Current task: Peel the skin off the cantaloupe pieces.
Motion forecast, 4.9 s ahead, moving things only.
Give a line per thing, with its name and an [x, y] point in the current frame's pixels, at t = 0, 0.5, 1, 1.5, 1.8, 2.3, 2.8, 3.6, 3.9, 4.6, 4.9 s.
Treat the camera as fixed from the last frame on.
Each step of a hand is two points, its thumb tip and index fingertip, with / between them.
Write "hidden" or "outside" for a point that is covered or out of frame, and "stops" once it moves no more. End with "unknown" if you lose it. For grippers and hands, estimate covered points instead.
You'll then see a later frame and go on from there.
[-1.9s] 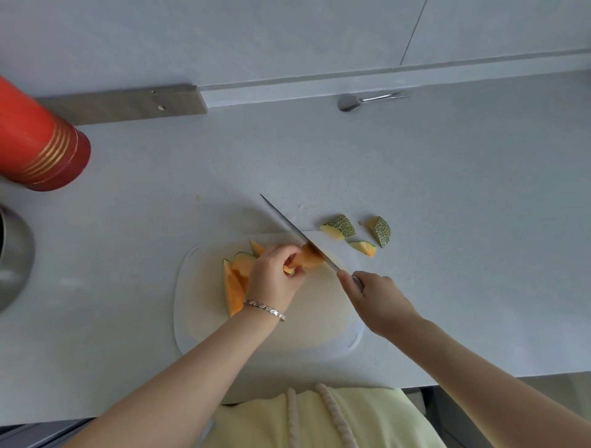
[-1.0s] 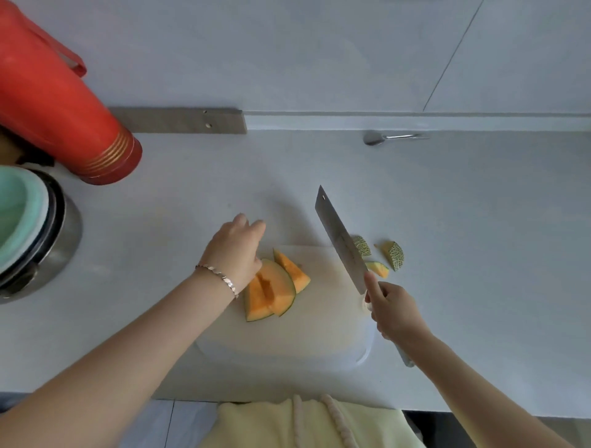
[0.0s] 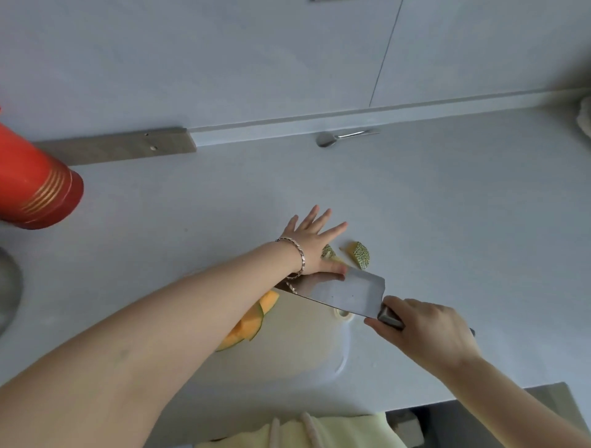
steel cleaver: [337, 290] [341, 279] [333, 256] [337, 261] [351, 266] [353, 274] [322, 274] [318, 273] [324, 277] [324, 272] [327, 278]
cantaloupe wedge: [250, 321] [250, 321] [250, 321] [249, 318] [290, 293] [288, 294] [291, 295] [290, 285] stops
left hand: [348, 271]/[345, 221] [332, 252]/[326, 211] [262, 227]/[261, 203] [270, 302]/[269, 269] [290, 304]/[287, 278] [285, 302]/[289, 273] [285, 292]/[284, 266] [287, 291]/[286, 268] [289, 290]/[286, 263] [295, 292]/[284, 276] [293, 288]/[288, 270]
right hand: [373, 305]/[403, 326] [389, 300]/[412, 322] [368, 298]/[388, 324] [370, 309]/[394, 342] [381, 316]/[396, 345] [382, 320]/[385, 352] [358, 314]/[364, 352] [355, 310]/[371, 348] [367, 308]/[382, 345] [361, 297]/[380, 334] [368, 304]/[388, 339]

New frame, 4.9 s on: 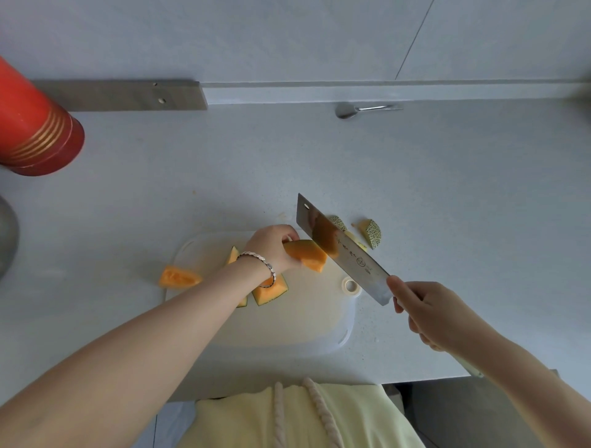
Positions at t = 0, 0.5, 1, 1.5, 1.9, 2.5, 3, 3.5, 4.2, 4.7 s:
steel cleaver: [344, 250] [338, 244] [340, 244] [329, 244] [332, 248] [321, 242] [310, 243] [319, 234] [354, 222] [351, 231]
cantaloupe wedge: [307, 254] [309, 254] [309, 253] [306, 252] [309, 258] [305, 260] [305, 260] [306, 263] [320, 255] [327, 252]
left hand: [304, 259]/[300, 241] [301, 260]/[302, 241] [302, 258]/[304, 236] [299, 256]/[304, 232] [308, 273]/[305, 237] [310, 270]/[296, 242] [310, 268]/[300, 249] [312, 270]/[305, 247] [313, 266]/[302, 238] [321, 242]/[312, 245]
right hand: [385, 279]/[402, 315] [380, 265]/[402, 299] [377, 258]/[398, 293] [357, 272]/[362, 309] [360, 280]/[365, 316] [347, 281]/[355, 315] [335, 281]/[354, 315] [341, 273]/[345, 305] [382, 263]/[383, 296] [379, 271]/[382, 304]

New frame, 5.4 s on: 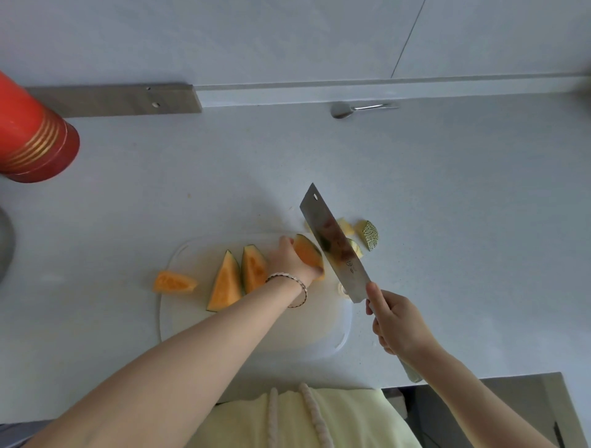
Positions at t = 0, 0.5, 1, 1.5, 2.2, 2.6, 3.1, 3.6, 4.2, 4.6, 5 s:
steel cleaver: [335, 244] [310, 254] [306, 253] [310, 233] [317, 236] [300, 238] [318, 228] [340, 233] [334, 240] [330, 230] [350, 242]
cantaloupe wedge: [308, 253] [306, 257] [303, 258] [307, 254] [303, 253] [302, 253] [301, 252] [306, 248] [314, 251] [316, 259] [317, 271]
strip of cantaloupe rind: hidden [322, 256] [324, 260] hidden hidden [323, 253] hidden hidden hidden hidden [363, 246]
left hand: [322, 268]/[293, 240] [318, 265]/[308, 275] [312, 267]/[306, 268] [324, 266]/[307, 270] [300, 257]/[298, 268] [305, 258]/[301, 271] [305, 256]/[300, 273] [312, 262]/[305, 254] [313, 265]/[305, 263] [320, 262]/[308, 276] [364, 222]/[360, 195]
right hand: [364, 282]/[370, 318] [353, 302]/[375, 327] [342, 296]/[363, 319] [342, 262]/[357, 291] [356, 266]/[375, 295] [334, 278]/[355, 307] [344, 260]/[350, 294] [373, 265]/[385, 298] [370, 280]/[395, 310] [355, 264]/[364, 295] [379, 262]/[401, 284]

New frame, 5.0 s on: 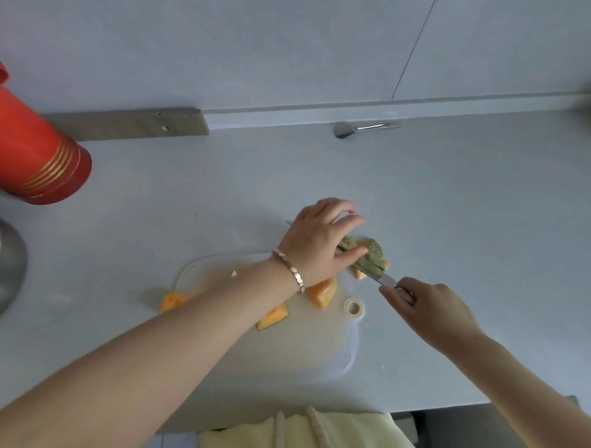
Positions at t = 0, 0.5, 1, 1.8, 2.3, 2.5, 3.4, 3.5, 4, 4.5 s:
steel cleaver: [356, 261] [359, 282] [350, 277] [368, 278] [376, 243] [369, 245] [345, 262] [346, 266] [334, 284] [334, 278]
cantaloupe wedge: [321, 292] [321, 292] [321, 292] [321, 292] [324, 292] [325, 298] [308, 301] [309, 299] [314, 297] [317, 296]
strip of cantaloupe rind: [368, 265] [373, 268] [344, 257] stops
left hand: [369, 243]/[364, 216] [382, 272]/[382, 226] [374, 246]/[373, 207] [329, 233]/[323, 203] [306, 294]/[339, 276] [322, 294]/[341, 275] [314, 303]/[304, 277] [317, 304]/[306, 275] [316, 305]/[307, 276] [320, 303]/[313, 278]
right hand: [384, 282]/[408, 305] [385, 299]/[409, 304] [391, 317]/[425, 330] [422, 331]/[447, 344] [406, 287]/[416, 317] [398, 289]/[407, 321] [377, 293]/[385, 329] [378, 299]/[385, 336] [365, 317]/[374, 355] [371, 314]/[384, 350]

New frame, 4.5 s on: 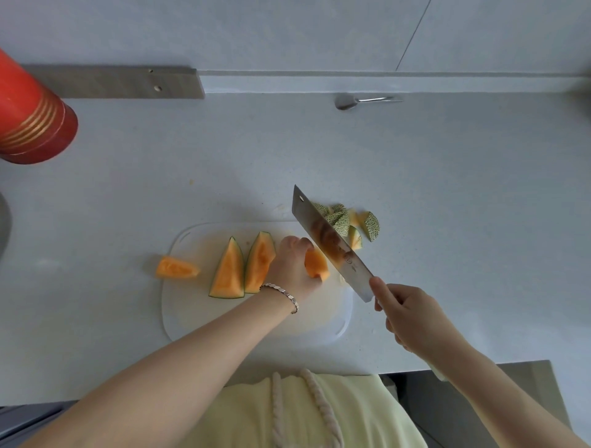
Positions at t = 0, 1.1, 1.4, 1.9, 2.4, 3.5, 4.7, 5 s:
steel cleaver: [333, 245] [335, 246] [333, 247] [325, 236] [312, 240] [332, 229] [332, 230] [323, 234]
cantaloupe wedge: [316, 262] [314, 261] [314, 263] [311, 264] [306, 261] [305, 253] [206, 220] [205, 229]
left hand: [317, 272]/[310, 248] [317, 276]/[312, 256] [315, 277]/[310, 258] [308, 273]/[303, 259] [315, 268]/[303, 269] [317, 261]/[298, 248] [220, 236]/[192, 205] [222, 231]/[208, 211]
right hand: [369, 279]/[380, 314] [369, 274]/[383, 311] [365, 273]/[378, 310] [350, 269]/[354, 304] [352, 278]/[380, 308] [357, 265]/[357, 298] [360, 268]/[362, 301] [352, 273]/[354, 308]

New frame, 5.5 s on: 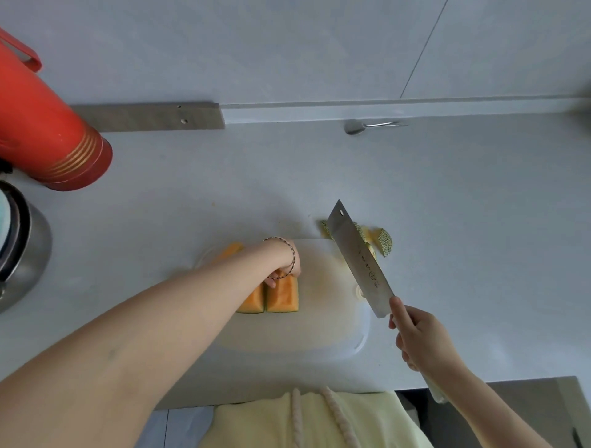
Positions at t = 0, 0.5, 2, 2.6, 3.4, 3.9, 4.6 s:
steel cleaver: [361, 260] [369, 248] [350, 251] [342, 250] [336, 251] [359, 233] [346, 252]
broad cantaloupe wedge: [283, 293] [319, 272] [320, 269] [320, 269] [319, 287] [313, 281] [326, 274]
left hand: [292, 270]/[285, 272] [308, 256]/[304, 251] [306, 259]/[305, 249] [307, 257]/[304, 248] [307, 277]/[306, 264] [321, 293]/[313, 259] [323, 277]/[312, 252]
right hand: [389, 297]/[392, 331] [401, 291]/[402, 326] [379, 287]/[386, 324] [369, 281]/[382, 316] [354, 292]/[350, 326] [388, 271]/[392, 306] [381, 297]/[395, 332]

